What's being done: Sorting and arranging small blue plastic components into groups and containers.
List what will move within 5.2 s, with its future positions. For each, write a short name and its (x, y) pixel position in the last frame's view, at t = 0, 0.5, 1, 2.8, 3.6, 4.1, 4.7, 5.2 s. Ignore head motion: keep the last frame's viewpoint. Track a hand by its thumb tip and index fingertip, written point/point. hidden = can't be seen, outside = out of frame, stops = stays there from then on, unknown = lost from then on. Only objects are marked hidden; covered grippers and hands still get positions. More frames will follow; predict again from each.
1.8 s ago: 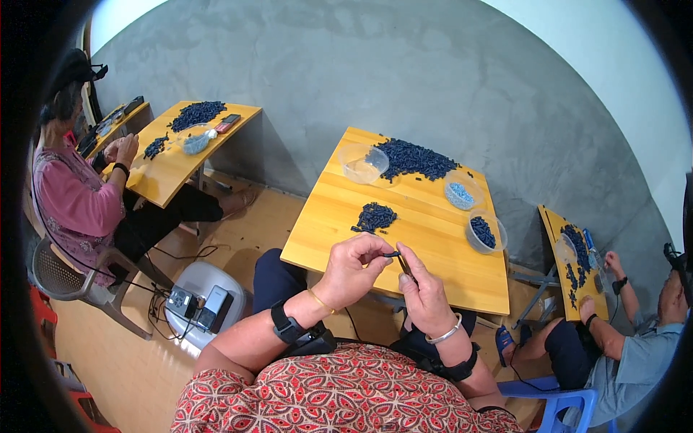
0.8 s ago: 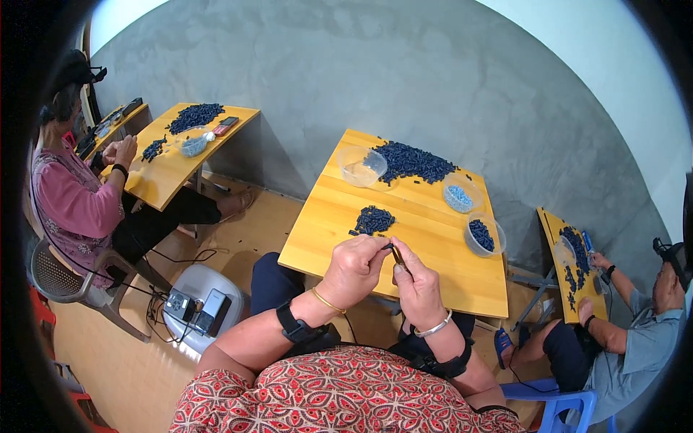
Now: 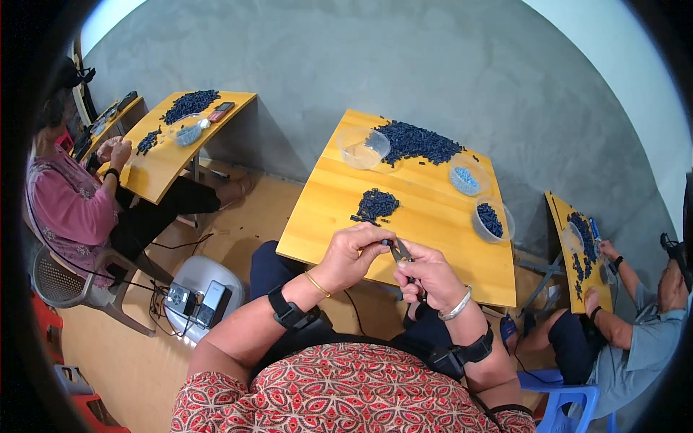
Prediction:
black thread snips: (402, 254) (426, 238) stops
dark blue plastic tube: (386, 242) (371, 234) (374, 253) (387, 257) (392, 265) (389, 265) hidden hidden
left hand: (383, 249)/(388, 239) (364, 237)/(373, 235) (368, 252)/(376, 254) (377, 281)/(387, 241) (392, 293)/(398, 246) (370, 258)/(385, 257) (384, 262)/(386, 258) (383, 265)/(384, 260)
right hand: (399, 266)/(387, 242) (419, 248)/(419, 226) (390, 267)/(386, 236) (381, 272)/(381, 247) (385, 275)/(384, 251) (382, 275)/(385, 253) (390, 251)/(391, 245) (391, 250)/(396, 256)

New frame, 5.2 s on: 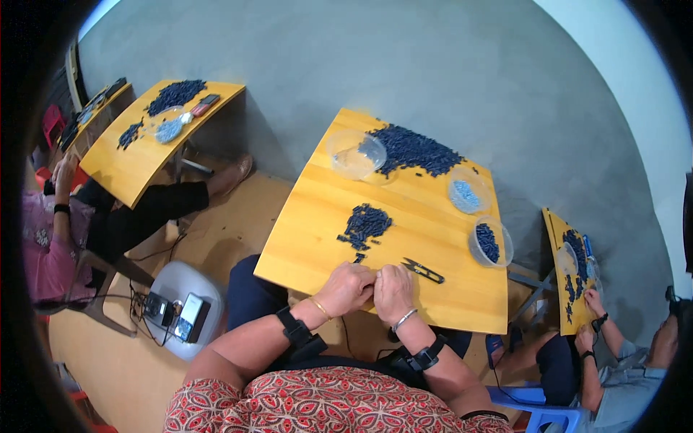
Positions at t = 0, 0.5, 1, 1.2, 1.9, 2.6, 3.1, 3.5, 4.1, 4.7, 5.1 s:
clear tub of light blue parts: (468, 192) (468, 192) (468, 192) (463, 192) (459, 188) (436, 187) stops
batch of light blue parts: (465, 195) (465, 195) (465, 195) (459, 194) (456, 191) (439, 190) (435, 192) (428, 194) (414, 201) (406, 204) (402, 205)
dark blue plastic tube: (367, 275) (362, 267) (357, 259) (356, 259) (357, 259) hidden hidden hidden hidden hidden hidden
left hand: (369, 291)/(370, 286) (373, 285)/(378, 290) (351, 273)/(355, 267) (348, 274)/(352, 266) (351, 274)/(352, 255) (369, 212)/(347, 183) (375, 213)/(354, 186) stops
right hand: (378, 275)/(383, 281) (385, 293)/(381, 279) (472, 228)/(478, 218) (455, 204)/(458, 208) (456, 208)/(455, 203) (437, 214)/(460, 201) (440, 216)/(462, 202) (437, 216)/(455, 200) stops

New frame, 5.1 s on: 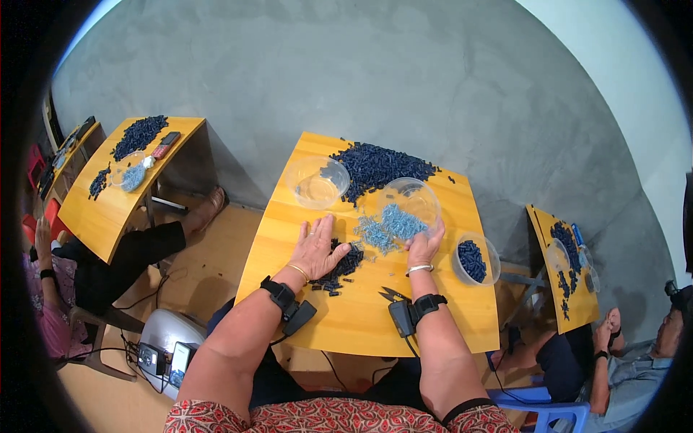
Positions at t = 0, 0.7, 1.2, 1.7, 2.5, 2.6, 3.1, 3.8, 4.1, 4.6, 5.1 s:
black thread snips: (394, 297) (394, 297) (394, 297) (395, 300) (427, 293) stops
clear tub of light blue parts: (410, 210) (438, 208) stops
batch of light blue parts: (376, 233) (376, 233) (376, 233) (376, 233) (376, 233) (376, 233) (362, 238) (358, 234) (365, 240) (376, 247) (376, 247)
left hand: (348, 249)/(327, 218) (346, 249)/(329, 219) (338, 242)/(328, 218) (328, 233)/(320, 212) (339, 246)/(327, 219) (339, 241)/(328, 218) (334, 236)/(324, 212) (336, 235)/(324, 210) (332, 228)/(322, 207) (301, 219)/(300, 212) (281, 216)/(284, 214)
right hand: (418, 238)/(436, 219) (445, 223)/(434, 226) (450, 225)/(438, 230) (400, 315)/(400, 300) (337, 260)/(352, 235) (334, 255)/(348, 229) (353, 225)/(361, 204) (354, 246)/(362, 222) (365, 252)/(372, 225) (367, 315)/(372, 291) (364, 318)/(369, 297)

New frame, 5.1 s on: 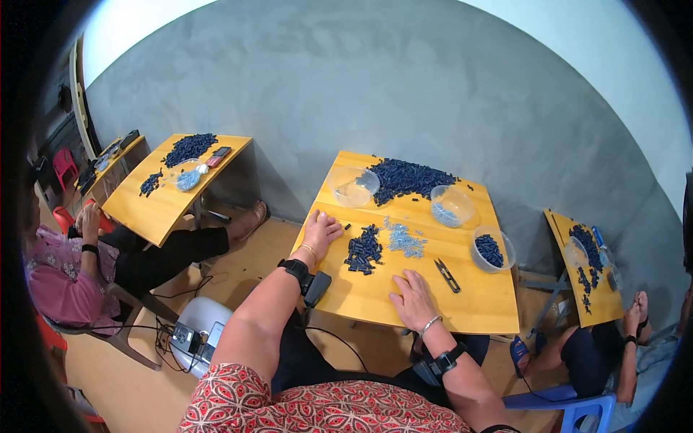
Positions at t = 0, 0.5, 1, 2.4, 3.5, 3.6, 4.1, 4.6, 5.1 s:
empty clear plastic tub: (354, 186) (346, 183) (336, 197) stops
left hand: (323, 213)/(324, 215) (335, 208)/(333, 200) (340, 219)/(332, 220) (355, 290)/(355, 286) (358, 293)/(347, 264) stops
right hand: (392, 297)/(397, 280) (390, 302)/(396, 282) (390, 301)/(397, 281) (411, 265)/(412, 265) (415, 259)/(415, 257) (421, 262)/(422, 261) (414, 263)/(415, 258) (417, 255)/(414, 249) (416, 277)/(415, 272)

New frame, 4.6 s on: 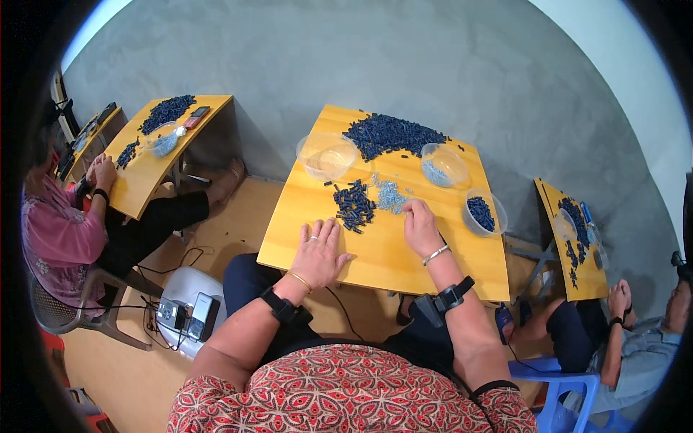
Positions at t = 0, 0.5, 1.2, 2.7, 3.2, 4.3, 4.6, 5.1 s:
tiny light blue insert: hidden hidden hidden hidden (393, 249) (392, 278) (393, 278) (397, 275)
left hand: (346, 256)/(333, 227) (349, 259)/(333, 227) (346, 258)/(331, 226) (341, 235)/(344, 229) (350, 235)/(351, 233) (367, 278)/(375, 270) (370, 283)/(380, 275) (370, 284)/(381, 278)
right hand: (408, 216)/(405, 209) (406, 239)/(406, 234) (402, 238)/(403, 237) (391, 252)/(393, 251) (393, 251)/(395, 250) (391, 277)/(393, 273) (393, 282)/(393, 279) (396, 278)/(399, 276)

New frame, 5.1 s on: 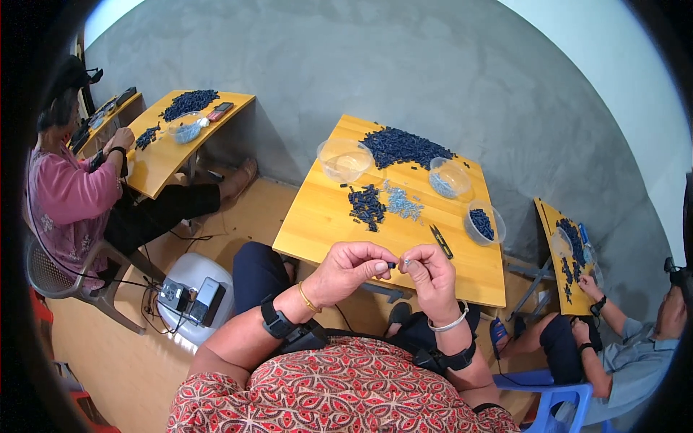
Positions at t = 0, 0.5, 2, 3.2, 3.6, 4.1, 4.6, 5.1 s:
left hand: (382, 267)/(392, 263) (387, 275)/(398, 271) (386, 272)/(394, 275) (380, 264)/(392, 274) (388, 272)/(391, 280) (384, 268)/(396, 271) (385, 274)/(394, 269) (387, 266)/(394, 266)
right hand: (405, 265)/(407, 263) (409, 279)/(406, 271) (397, 276)/(398, 268) (393, 276)/(395, 267) (396, 278)/(398, 270) (406, 271)/(403, 268) (415, 268)/(409, 265) (400, 264)/(404, 260)

